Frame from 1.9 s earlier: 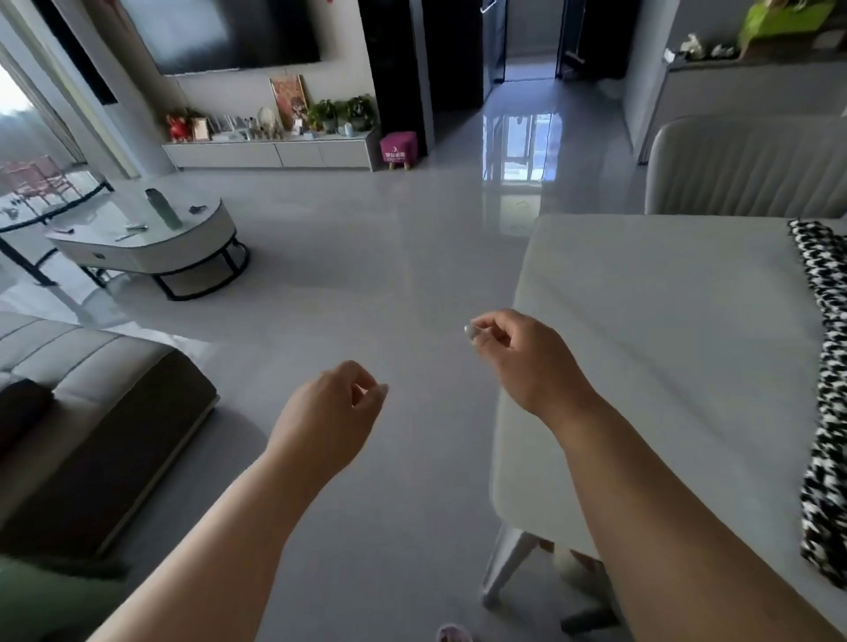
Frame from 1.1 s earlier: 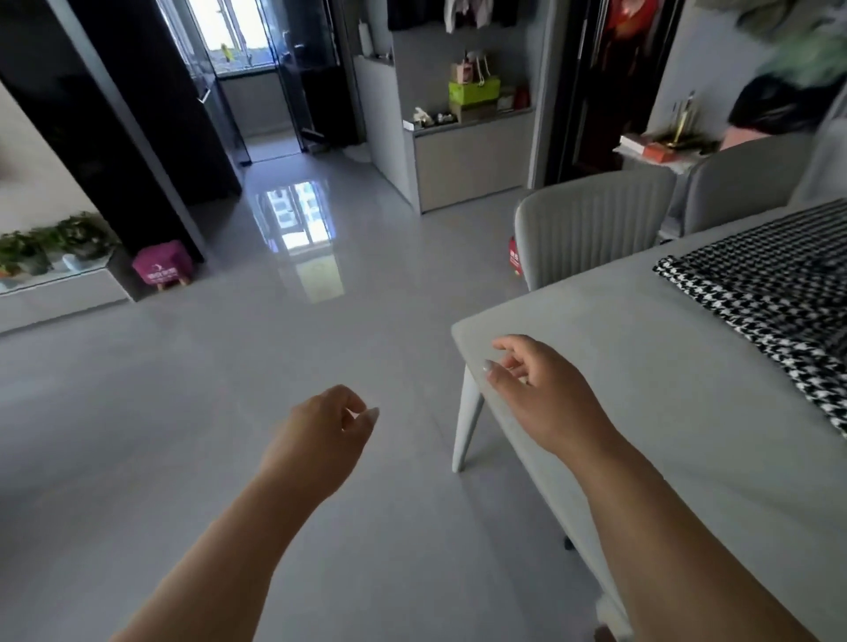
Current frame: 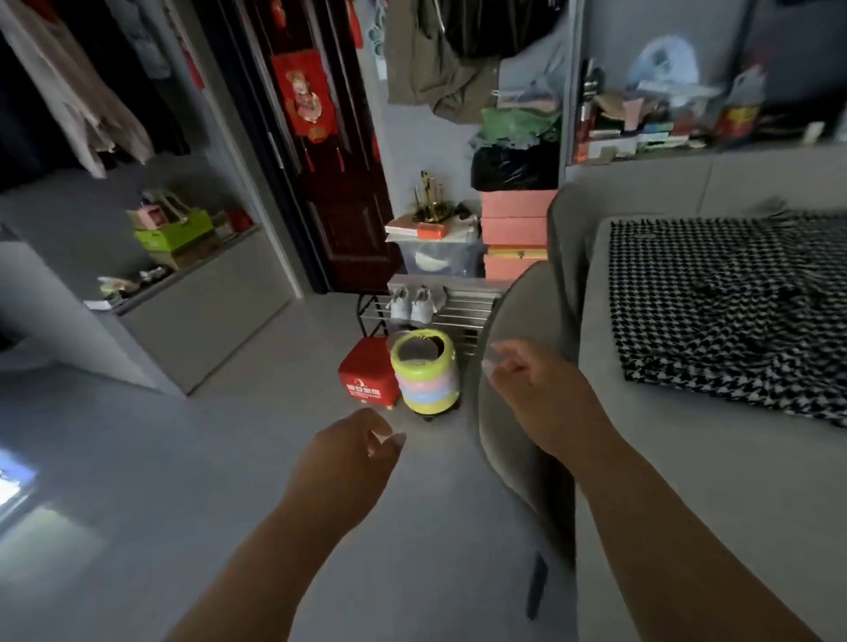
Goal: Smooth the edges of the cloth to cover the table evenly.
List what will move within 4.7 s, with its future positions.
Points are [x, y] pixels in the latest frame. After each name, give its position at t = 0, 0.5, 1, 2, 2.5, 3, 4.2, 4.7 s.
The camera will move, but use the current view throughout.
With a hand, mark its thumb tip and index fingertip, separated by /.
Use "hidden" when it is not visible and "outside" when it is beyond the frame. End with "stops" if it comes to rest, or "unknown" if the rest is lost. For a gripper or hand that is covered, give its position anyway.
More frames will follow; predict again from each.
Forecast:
black-and-white houndstooth cloth: [748, 307] [748, 307] [748, 307] [748, 307] [765, 281] [772, 288] [727, 245] [715, 232]
left hand: [399, 428]/[391, 431] [422, 305]/[421, 308] [495, 230]/[492, 234] [611, 178]/[601, 181] [658, 207]/[652, 213] [658, 207]/[651, 212] [660, 199]/[653, 211] [650, 205]/[648, 213]
right hand: [489, 359]/[487, 344] [490, 278]/[503, 273] [548, 205]/[562, 206] [653, 178]/[660, 190] [706, 249]/[719, 268] [714, 255]/[708, 272] [670, 230]/[668, 239] [646, 212]/[635, 223]

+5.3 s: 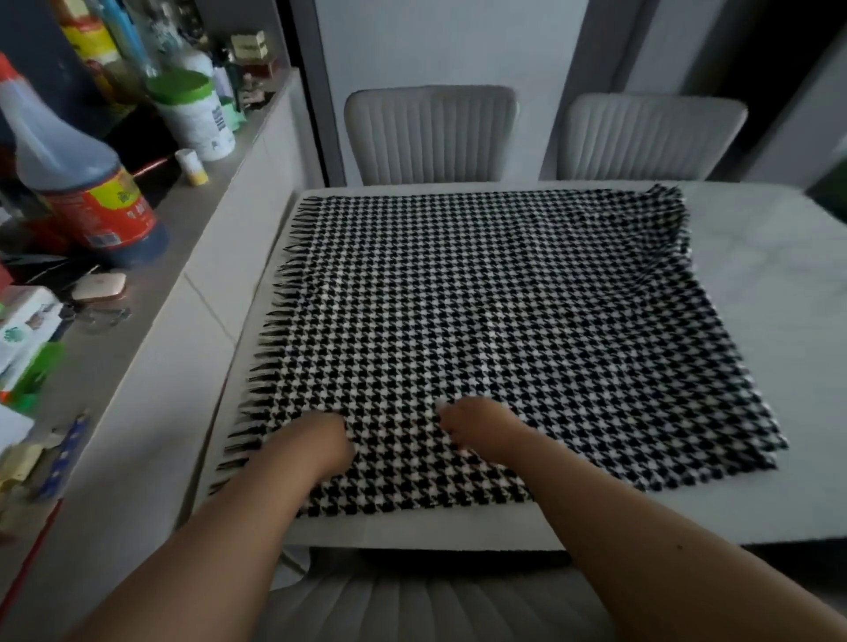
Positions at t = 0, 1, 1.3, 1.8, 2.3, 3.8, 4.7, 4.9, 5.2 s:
black-and-white houndstooth cloth: [490, 318] [569, 305] [588, 299] [562, 304] [573, 304] [625, 304] [641, 303] [641, 310] [650, 311]
left hand: [354, 445]/[338, 449] [744, 379]/[727, 390] [726, 363]/[699, 357] [708, 390]/[690, 383] [722, 388]/[670, 370] [784, 415]/[756, 423] [798, 465]/[773, 456] [788, 472]/[768, 458] [786, 459]/[772, 460]
right hand: [445, 416]/[444, 430] [748, 358]/[736, 384] [752, 339]/[704, 375] [807, 371]/[809, 380] [760, 395]/[774, 405] outside outside outside [844, 458]/[845, 453]

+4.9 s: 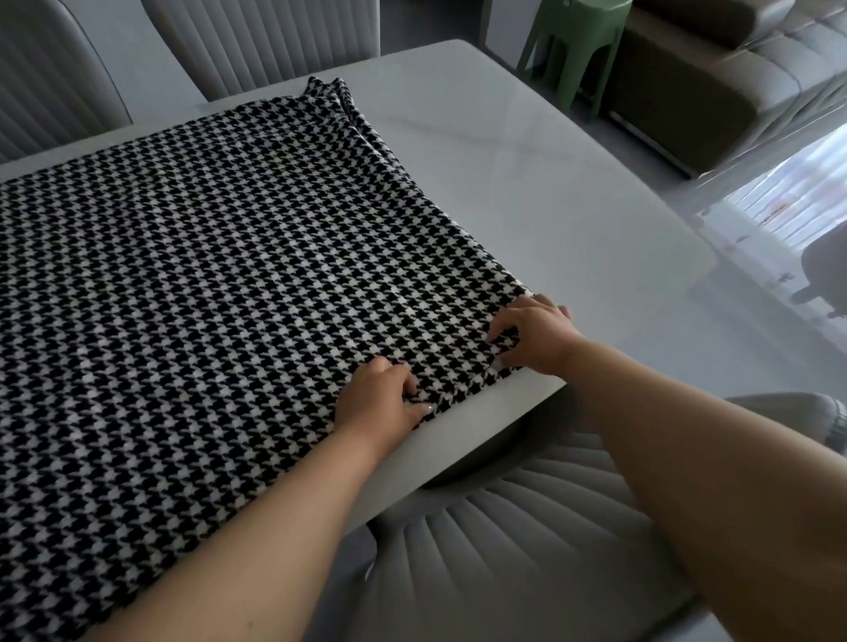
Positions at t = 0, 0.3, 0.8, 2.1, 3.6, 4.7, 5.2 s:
black-and-white houndstooth cloth: [172, 304] [178, 300] [174, 290] [191, 298] [285, 246] stops
left hand: [430, 398]/[414, 390] [425, 385]/[416, 391] [425, 359]/[416, 370] [462, 377]/[459, 376] [762, 147]/[746, 156] [619, 94]/[623, 102] [518, 120]/[524, 130]
right hand: [490, 360]/[486, 335] [483, 352]/[484, 346] [496, 319]/[496, 321] [557, 291]/[574, 288] [830, 71]/[820, 85] [608, 11]/[604, 25] [494, 56]/[494, 69]

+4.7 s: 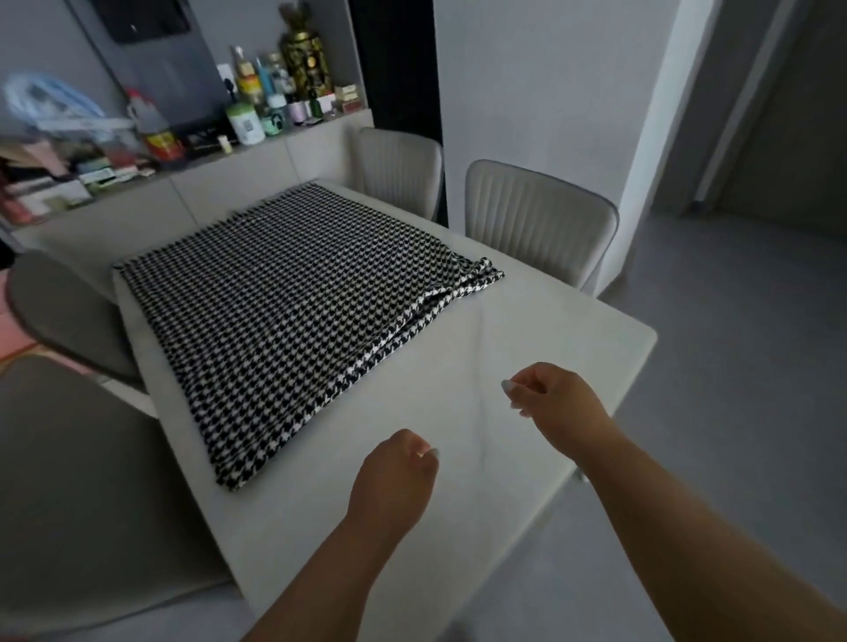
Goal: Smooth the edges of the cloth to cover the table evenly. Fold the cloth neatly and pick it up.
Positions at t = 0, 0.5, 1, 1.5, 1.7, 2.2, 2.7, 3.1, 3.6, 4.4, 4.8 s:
black-and-white houndstooth cloth: [285, 285] [285, 285] [306, 275] [302, 274] [304, 278] [309, 273] [305, 283] [302, 291] [307, 289] [319, 280] [321, 272]
left hand: [429, 444]/[428, 455] [380, 365]/[379, 376] [376, 343]/[360, 334] [348, 336]/[335, 331] [362, 362]/[355, 361] [380, 371]/[382, 382] [436, 336]/[428, 319] [432, 307]/[419, 300] [439, 304]/[435, 309] [438, 325]/[434, 323] [298, 429]/[289, 439]
right hand: [504, 381]/[510, 393] [425, 319]/[434, 330] [405, 291]/[406, 289] [387, 291]/[388, 290] [394, 330]/[397, 338] [425, 341]/[444, 344] [436, 305]/[435, 301] [448, 272]/[455, 258] [455, 261]/[472, 270] [433, 288]/[440, 287] [342, 374]/[353, 376]

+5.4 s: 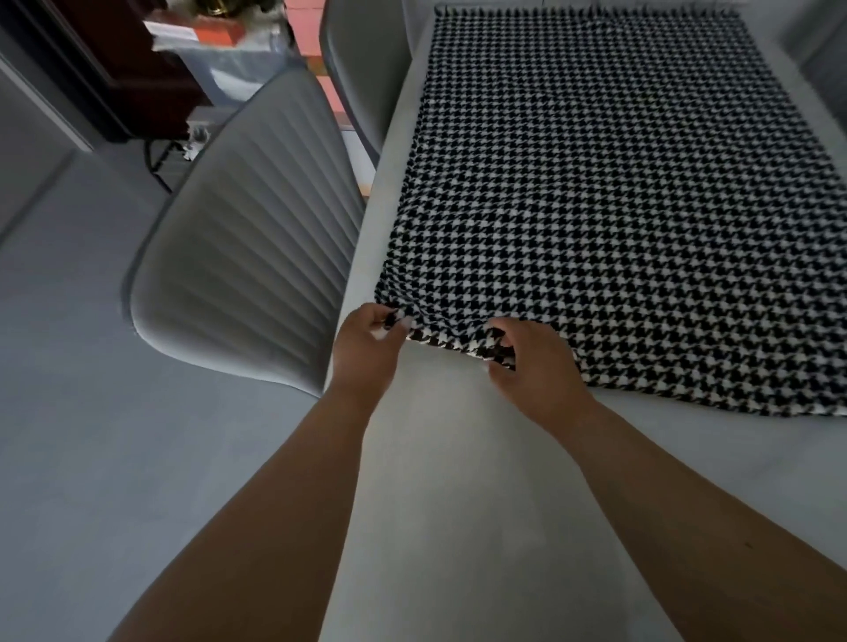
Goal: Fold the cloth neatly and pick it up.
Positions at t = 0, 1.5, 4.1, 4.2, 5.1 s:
black-and-white houndstooth cloth: [602, 179] [629, 179] hidden [712, 464] [706, 301]
left hand: [408, 317]/[396, 319] [536, 352]/[511, 354] unknown
right hand: [485, 360]/[492, 319] [661, 368]/[669, 363] unknown

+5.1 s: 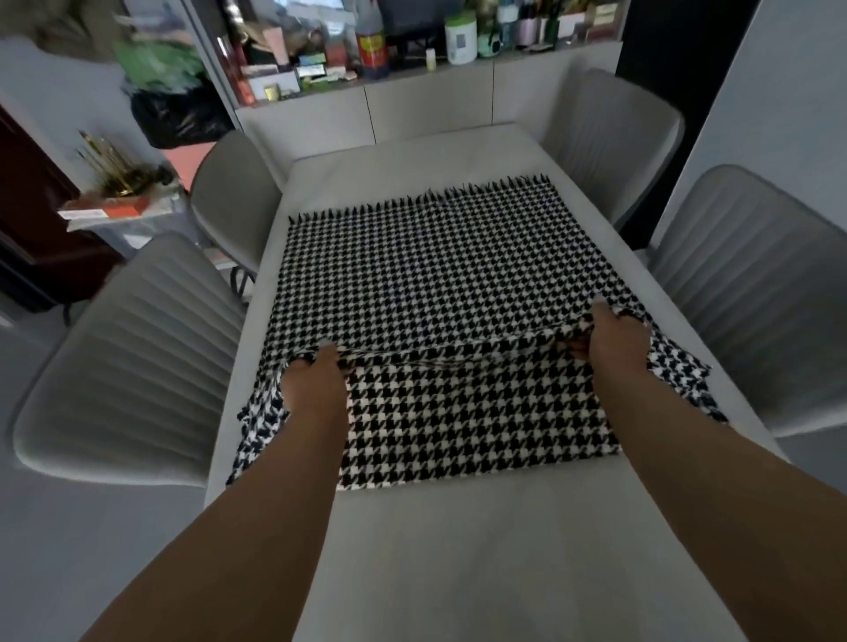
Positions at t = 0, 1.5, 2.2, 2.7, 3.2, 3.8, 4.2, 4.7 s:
black-and-white houndstooth cloth: [443, 324] [428, 261] [439, 293] [454, 347] [454, 348] [431, 341] [451, 341] [454, 350]
left hand: [328, 337]/[329, 365] [351, 201]/[342, 201] [389, 251]/[369, 243] [378, 306]/[357, 290] [394, 306]/[385, 284] [497, 295]/[490, 273] [486, 288]/[477, 268] [481, 381]/[464, 357]
right hand: [599, 292]/[595, 315] [483, 181]/[495, 177] [471, 233]/[487, 223] [506, 283]/[525, 271] [435, 293]/[448, 274] [527, 275]/[546, 265] [517, 295]/[525, 273] [514, 350]/[522, 324]

